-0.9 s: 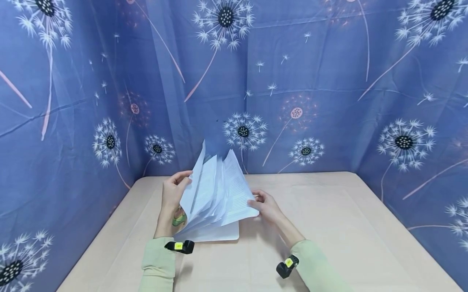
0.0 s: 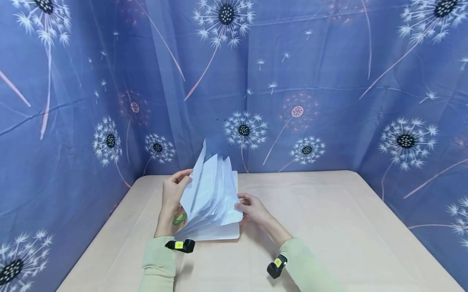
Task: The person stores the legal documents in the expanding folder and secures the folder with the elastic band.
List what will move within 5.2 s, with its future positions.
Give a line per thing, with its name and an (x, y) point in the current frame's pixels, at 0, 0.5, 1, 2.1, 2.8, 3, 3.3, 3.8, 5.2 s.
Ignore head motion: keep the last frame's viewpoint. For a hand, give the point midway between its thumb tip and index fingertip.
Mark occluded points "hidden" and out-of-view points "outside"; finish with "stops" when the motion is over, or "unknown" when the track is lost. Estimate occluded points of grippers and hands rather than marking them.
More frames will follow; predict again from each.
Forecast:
left hand: (192, 174) (193, 174) (194, 174) (200, 176) (220, 191) (226, 197) (231, 204) (234, 211) (223, 211)
right hand: (237, 201) (232, 207) (230, 210) (239, 208) (250, 205) (253, 204) (255, 203) (256, 203) (250, 204)

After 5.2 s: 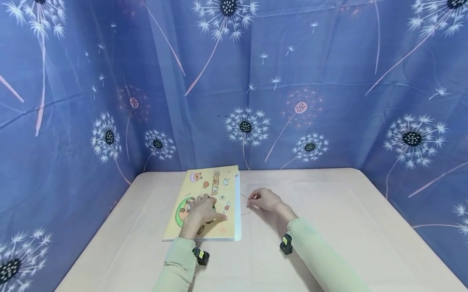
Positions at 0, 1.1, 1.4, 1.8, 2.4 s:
thin elastic band: (247, 204) (242, 204) (237, 201) (230, 199) (226, 200)
right hand: (251, 202) (243, 200) (238, 198) (232, 199) (229, 202)

